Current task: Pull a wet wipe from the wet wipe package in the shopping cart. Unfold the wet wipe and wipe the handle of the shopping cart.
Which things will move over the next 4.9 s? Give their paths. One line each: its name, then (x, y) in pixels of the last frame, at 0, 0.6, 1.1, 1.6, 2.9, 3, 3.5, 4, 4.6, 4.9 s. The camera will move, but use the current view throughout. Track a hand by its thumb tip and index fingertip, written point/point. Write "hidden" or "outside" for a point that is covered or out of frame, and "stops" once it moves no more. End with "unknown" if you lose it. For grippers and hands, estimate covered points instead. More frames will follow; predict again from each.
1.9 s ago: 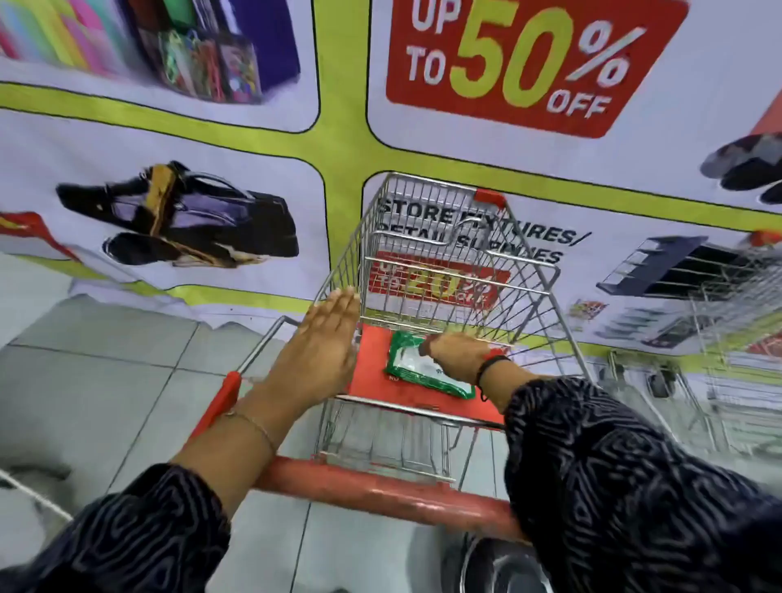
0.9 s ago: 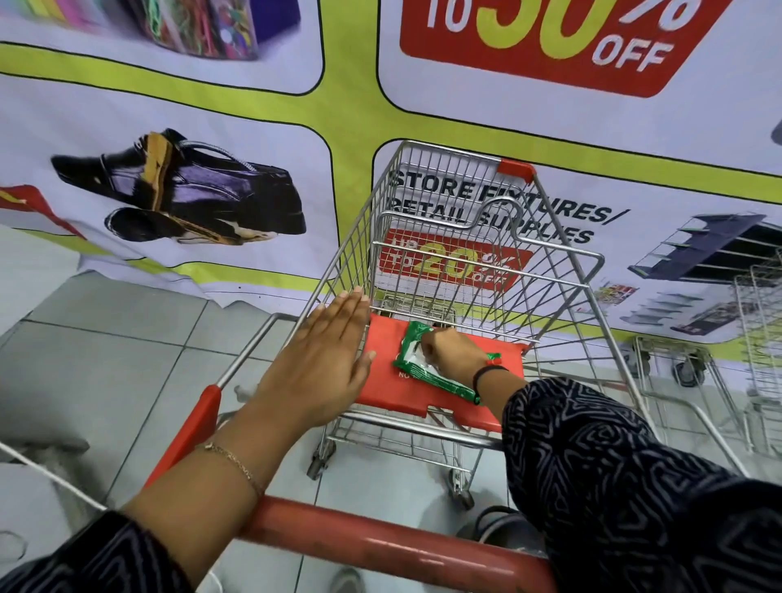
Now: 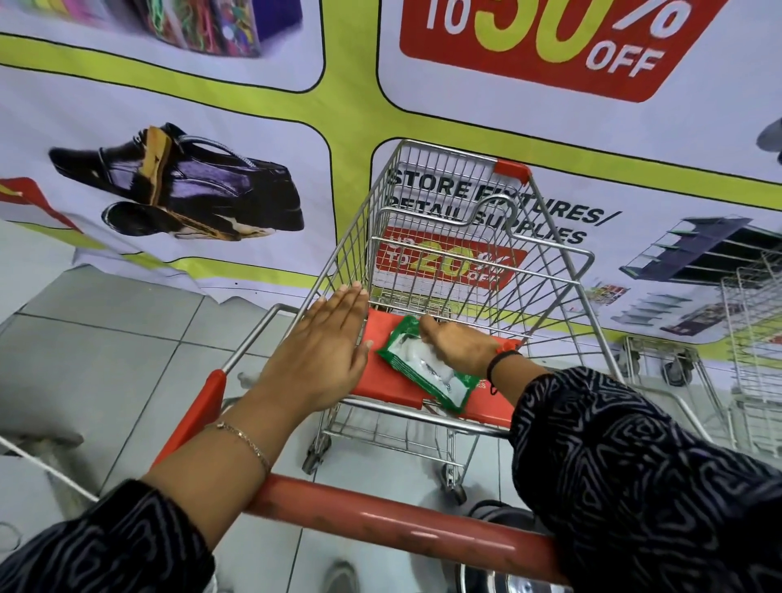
white wet wipe: hidden (423, 344) (426, 333) (429, 322) (357, 460) (366, 477) (341, 545) (325, 543) (332, 486) (396, 543)
green wet wipe package: (428, 364) (424, 360) (425, 359) (424, 370) outside stops
left hand: (371, 335)/(367, 283) (369, 335)/(366, 283) (367, 335)/(366, 284) (367, 333)/(366, 283) (313, 413)/(330, 462) (326, 436)/(326, 466) (292, 482)/(263, 520) (287, 490)/(286, 512) (258, 479)/(257, 489) outside
right hand: (433, 335)/(424, 339) (436, 327)/(424, 323) (442, 313)/(437, 318) (450, 289)/(448, 299) (377, 373)/(375, 362) (366, 386)/(362, 358) (340, 448)/(352, 479) (311, 475)/(310, 474) (445, 398)/(457, 443) (419, 383)/(415, 397)

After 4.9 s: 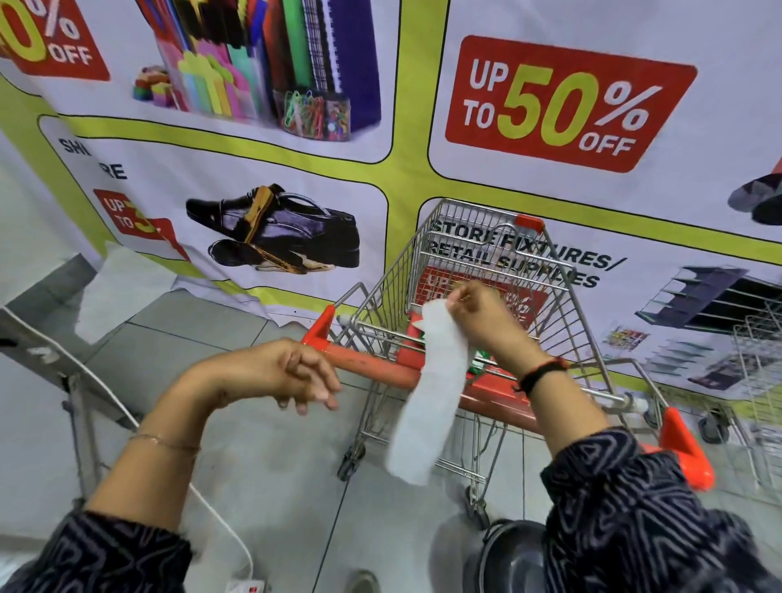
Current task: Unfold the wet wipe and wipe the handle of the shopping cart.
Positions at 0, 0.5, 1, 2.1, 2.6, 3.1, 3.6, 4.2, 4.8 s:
white wet wipe: (431, 391) (407, 365) (378, 372) (372, 368) (406, 378) (377, 368) (493, 407) (588, 438) (538, 421)
left hand: (326, 398)/(338, 391) (414, 347)/(407, 304) (348, 329)/(349, 308) (330, 321)/(337, 283) (332, 324)/(342, 285) (365, 328)/(374, 292) (365, 330)/(372, 294) (372, 334)/(379, 301) (373, 332)/(378, 301)
right hand: (449, 302)/(446, 306) (425, 304)/(415, 301) (400, 387)/(392, 346) (394, 399)/(389, 354) (425, 396)/(421, 361) (395, 389)/(394, 360) (507, 434)/(506, 394) (607, 444)/(606, 415) (567, 447)/(556, 402)

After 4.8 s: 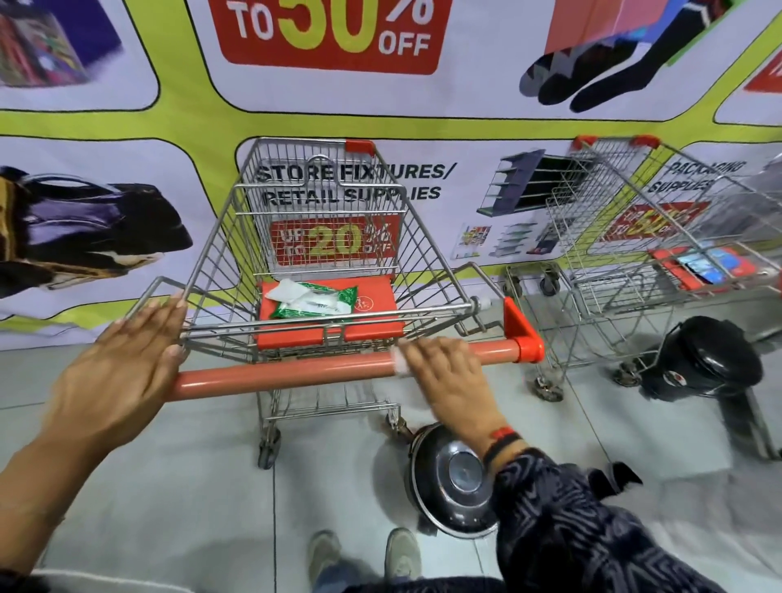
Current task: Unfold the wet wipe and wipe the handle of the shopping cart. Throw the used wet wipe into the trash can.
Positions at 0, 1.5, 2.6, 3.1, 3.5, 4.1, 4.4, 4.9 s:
white wet wipe: (400, 361) (325, 369) (185, 389) (481, 353) (302, 375) (194, 386) (419, 365) (547, 356)
left hand: (175, 345)/(179, 299) (137, 325)/(148, 277) (127, 320)/(133, 272) (148, 323)/(148, 276) (134, 325)/(137, 278) (140, 328)/(144, 277) (148, 335)/(150, 286) (544, 350)/(540, 296)
right hand: (431, 375)/(411, 336) (352, 381)/(336, 342) (219, 396)/(212, 372) (491, 367)/(499, 351) (316, 392)/(317, 365) (226, 406)/(212, 373) (447, 368)/(423, 342) (536, 344)/(530, 331)

